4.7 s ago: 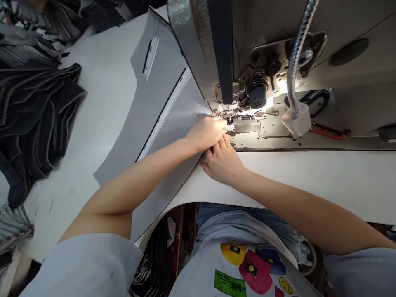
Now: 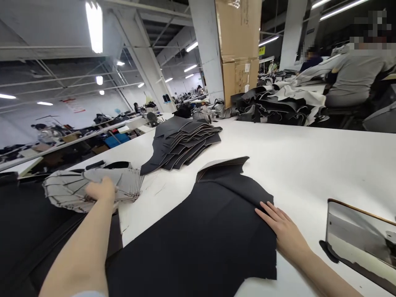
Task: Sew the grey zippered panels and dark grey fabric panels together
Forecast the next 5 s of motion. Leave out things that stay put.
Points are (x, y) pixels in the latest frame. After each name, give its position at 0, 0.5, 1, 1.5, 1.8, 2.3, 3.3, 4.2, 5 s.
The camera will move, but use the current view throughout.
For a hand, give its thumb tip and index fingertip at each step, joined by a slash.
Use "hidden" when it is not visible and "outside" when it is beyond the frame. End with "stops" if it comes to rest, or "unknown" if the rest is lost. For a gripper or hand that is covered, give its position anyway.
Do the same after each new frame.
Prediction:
large dark grey fabric panel with light backing: (201, 235) (245, 260) (289, 248) (283, 240) (284, 237) (298, 246) (310, 244) (307, 246) (303, 237)
rounded light grey stitched panel: (102, 181) (276, 208) (337, 243) (335, 244) (344, 258) (366, 280) (383, 287) (385, 286) (377, 279)
left hand: (123, 172)/(125, 170) (276, 229)/(269, 210) (319, 238)/(322, 237) (350, 245)/(348, 227) (353, 260)/(358, 250) outside/(384, 246) outside outside outside/(393, 254)
right hand: (269, 222)/(255, 209) (325, 265)/(306, 237) (385, 283)/outside outside outside/(352, 291) outside outside outside outside

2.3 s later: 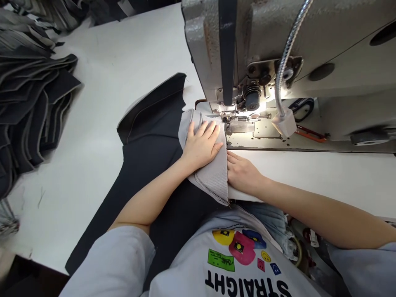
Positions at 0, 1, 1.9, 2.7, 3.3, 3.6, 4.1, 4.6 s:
large dark grey fabric panel with light backing: (155, 169) (158, 164) (157, 167) (157, 160) hidden hidden hidden (185, 152)
rounded light grey stitched panel: (207, 157) (212, 155) (213, 155) (212, 152) hidden hidden hidden (211, 144)
right hand: (223, 168)/(216, 167) (229, 168)/(219, 168) (230, 166)/(217, 164) (230, 165)/(224, 163) (282, 214)/(275, 209) outside outside outside

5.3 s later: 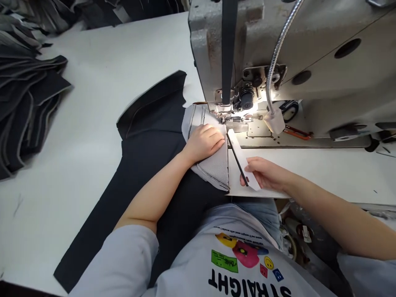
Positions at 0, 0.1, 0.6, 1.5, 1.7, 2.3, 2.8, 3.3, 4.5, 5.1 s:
large dark grey fabric panel with light backing: (148, 169) (150, 167) (158, 158) (158, 161) (158, 157) (160, 152) (160, 148) (160, 142) (155, 128) (155, 131)
rounded light grey stitched panel: (207, 153) (208, 151) (207, 148) (205, 148) (204, 147) (204, 132) (203, 126) (203, 120) (198, 98) (197, 95)
narrow white strip with black edge: (241, 159) (239, 152) (222, 155) (225, 154) (224, 155) (225, 146) (224, 140) (224, 132) hidden hidden
left hand: (224, 140)/(223, 139) (225, 140)/(227, 136) (215, 139)/(221, 133) (225, 143)/(222, 129) (225, 143)/(222, 129) (223, 150)/(225, 136) (219, 150)/(225, 136) (221, 143)/(224, 134) (214, 128)/(221, 128) (218, 127)/(215, 132)
right hand: (243, 173)/(242, 173) (235, 160)/(236, 163) (229, 168)/(218, 162) (223, 173)/(210, 160) (223, 173)/(210, 160) (221, 169)/(213, 165) (221, 169)/(212, 164) (227, 153)/(222, 156) (229, 141)/(223, 137) (233, 138)/(228, 129)

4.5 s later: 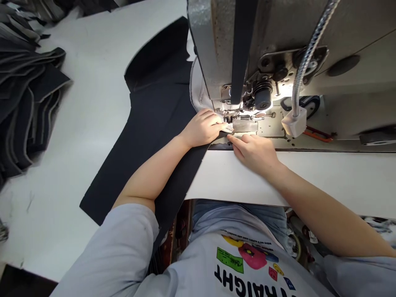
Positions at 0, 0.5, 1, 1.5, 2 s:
rounded light grey stitched panel: (201, 92) (201, 89) (201, 75) (201, 72) (205, 72)
left hand: (219, 126)/(226, 127) (224, 126)/(221, 131) (225, 119)/(221, 120) (224, 115)/(221, 117) (204, 89)/(197, 80)
right hand: (235, 142)/(229, 136) (240, 138)/(235, 128) (238, 136)/(234, 126) (239, 136)/(235, 129) (241, 138)/(235, 131)

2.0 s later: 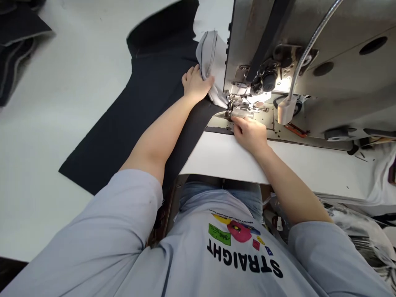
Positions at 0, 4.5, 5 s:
large dark grey fabric panel with light backing: (152, 103) hidden (132, 136)
rounded light grey stitched panel: (213, 64) hidden (190, 127)
small curved grey fabric piece: hidden (384, 291) outside
right hand: (237, 127)/(233, 121) (366, 286)/(369, 294) outside

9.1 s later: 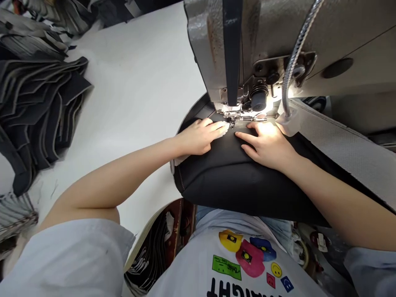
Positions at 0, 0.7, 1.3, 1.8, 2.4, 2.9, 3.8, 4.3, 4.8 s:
large dark grey fabric panel with light backing: (260, 177) (263, 179) (260, 178) (260, 178) (263, 182) (261, 177) (260, 178) (257, 184) (239, 194)
rounded light grey stitched panel: (350, 153) (355, 155) (354, 151) (351, 153) (358, 155) (349, 144) (353, 159) (357, 164) (391, 137)
small curved grey fabric piece: (195, 144) (197, 145) (201, 143) (201, 143) (201, 145) (197, 152) (205, 155) (208, 148) (207, 138)
left hand: (207, 140)/(226, 128) (208, 136)/(229, 128) (212, 134)/(231, 126) (213, 135)/(231, 128) (213, 136)/(228, 132) (221, 131)/(232, 132) (225, 132)/(231, 135) (214, 220)/(218, 219) (161, 200)/(155, 204)
right hand: (242, 144)/(236, 134) (248, 141)/(239, 135) (250, 143)/(241, 137) (251, 139)/(243, 135) (253, 141)/(243, 137) (251, 135)/(243, 131) (252, 134)/(240, 130) (256, 131)/(244, 123) (253, 143)/(241, 135)

